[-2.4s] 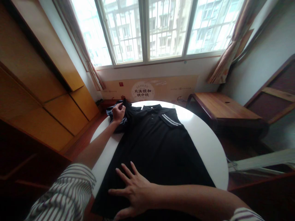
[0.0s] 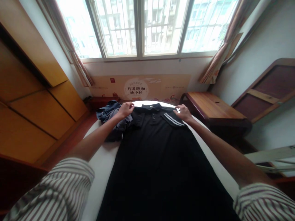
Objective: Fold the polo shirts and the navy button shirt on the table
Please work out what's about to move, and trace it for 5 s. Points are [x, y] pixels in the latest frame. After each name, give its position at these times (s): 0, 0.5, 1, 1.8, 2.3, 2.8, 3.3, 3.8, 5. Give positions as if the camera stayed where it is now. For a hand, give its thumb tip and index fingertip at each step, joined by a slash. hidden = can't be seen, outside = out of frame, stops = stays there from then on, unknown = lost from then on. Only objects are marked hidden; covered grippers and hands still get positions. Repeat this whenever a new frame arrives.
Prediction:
black polo shirt: [158, 153] [158, 156] [158, 158] [160, 162] [159, 160] [158, 152] [160, 150] [159, 152] [162, 160]
left hand: [133, 109]/[134, 107] outside/[115, 213] [102, 220]/[117, 214] outside [129, 109]/[130, 110] [136, 109]/[132, 108] [134, 107]/[133, 106] [130, 126]/[131, 120] outside
right hand: [174, 112]/[175, 110] outside/[214, 208] outside outside [180, 118]/[180, 117] unknown

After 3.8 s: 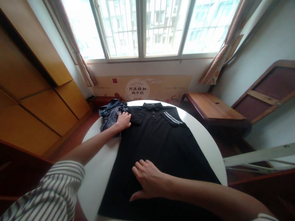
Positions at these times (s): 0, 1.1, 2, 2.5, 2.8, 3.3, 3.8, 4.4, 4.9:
black polo shirt: [157, 147] [159, 154] [157, 155] [158, 157] [158, 158] [155, 149] [156, 148] [156, 147] [158, 155]
left hand: [130, 122]/[131, 117] [115, 212]/[125, 202] [94, 207]/[103, 212] unknown
right hand: [130, 198]/[136, 176] outside/[206, 213] [225, 214]/[198, 189] outside/[224, 202] [202, 148]/[198, 145] [160, 105]/[161, 105] unknown

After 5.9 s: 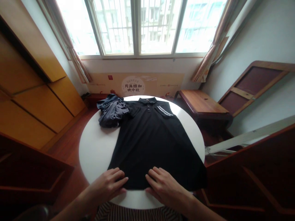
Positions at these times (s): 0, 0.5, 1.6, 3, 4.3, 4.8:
black polo shirt: [152, 141] [152, 142] [152, 142] [151, 146] [151, 138] [138, 138]
left hand: [126, 186]/[130, 180] [122, 178]/[131, 176] [108, 175]/[107, 183] [109, 193]/[105, 197] [200, 181]/[192, 178] [129, 160]/[126, 158]
right hand: [146, 190]/[147, 182] [141, 190]/[142, 181] [140, 192]/[139, 171] [223, 188]/[210, 175] [163, 99]/[163, 100] [138, 88]/[140, 89]

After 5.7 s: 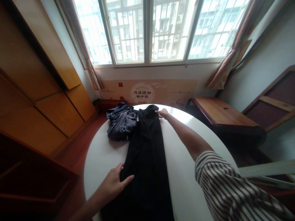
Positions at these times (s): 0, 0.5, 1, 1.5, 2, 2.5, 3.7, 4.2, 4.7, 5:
black polo shirt: [147, 157] [150, 154] [166, 158] [164, 156] [171, 166] [171, 164] [156, 158] [157, 157] [157, 167] [159, 163]
left hand: [133, 174]/[130, 164] [141, 172]/[144, 177] [153, 176]/[155, 177] [151, 171]/[152, 170] [150, 203]/[144, 182] [158, 121]/[156, 120] [160, 110]/[157, 107] [163, 107]/[161, 104] [163, 135]/[165, 129] [156, 183]/[155, 176]
right hand: [156, 110]/[158, 111] [160, 104]/[161, 103] [174, 108]/[175, 108] [176, 218]/[170, 188] outside [150, 203]/[159, 190] [184, 171]/[192, 177] [200, 184]/[198, 177] outside outside

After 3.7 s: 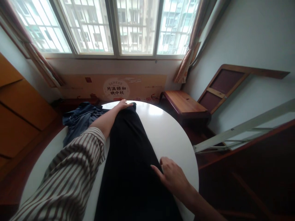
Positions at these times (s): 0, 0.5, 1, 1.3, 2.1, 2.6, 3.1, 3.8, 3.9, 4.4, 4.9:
black polo shirt: [131, 157] [132, 155] [132, 165] [134, 161] [135, 160] [135, 159] [134, 162] stops
left hand: [131, 106]/[128, 104] [134, 103]/[132, 100] [134, 133]/[137, 126] [122, 191]/[123, 181] outside outside [125, 130]/[130, 127] [130, 118]/[132, 115] [129, 118]/[131, 114] [129, 118]/[131, 114] [144, 118]/[145, 116]
right hand: [153, 166]/[159, 169] [165, 176]/[164, 168] outside outside outside outside [124, 149]/[123, 144] outside [113, 200]/[104, 195] [139, 148]/[135, 137] [140, 152]/[135, 141]

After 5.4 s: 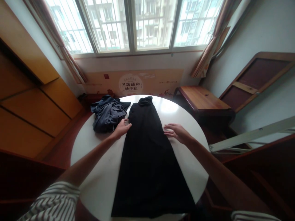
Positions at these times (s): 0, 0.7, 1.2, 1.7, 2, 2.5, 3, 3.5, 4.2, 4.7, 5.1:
black polo shirt: [147, 150] [148, 148] [147, 149] [148, 149] [147, 149] [150, 149] [152, 157] [149, 146] stops
left hand: [131, 122]/[129, 118] [132, 148]/[128, 154] [126, 147]/[122, 151] [137, 124]/[133, 124] [135, 125]/[132, 121] [124, 124]/[124, 120] [124, 105]/[117, 90] [139, 165]/[139, 155] [129, 153]/[126, 147] [141, 123]/[139, 118] [139, 120]/[138, 117]
right hand: [164, 124]/[163, 124] [169, 171]/[173, 169] [181, 185]/[188, 188] [156, 121]/[159, 122] [153, 126]/[158, 125] [169, 125]/[165, 124] [188, 92]/[185, 91] [163, 161]/[161, 147] [168, 180]/[161, 161] [156, 122]/[156, 117] [160, 120]/[160, 116]

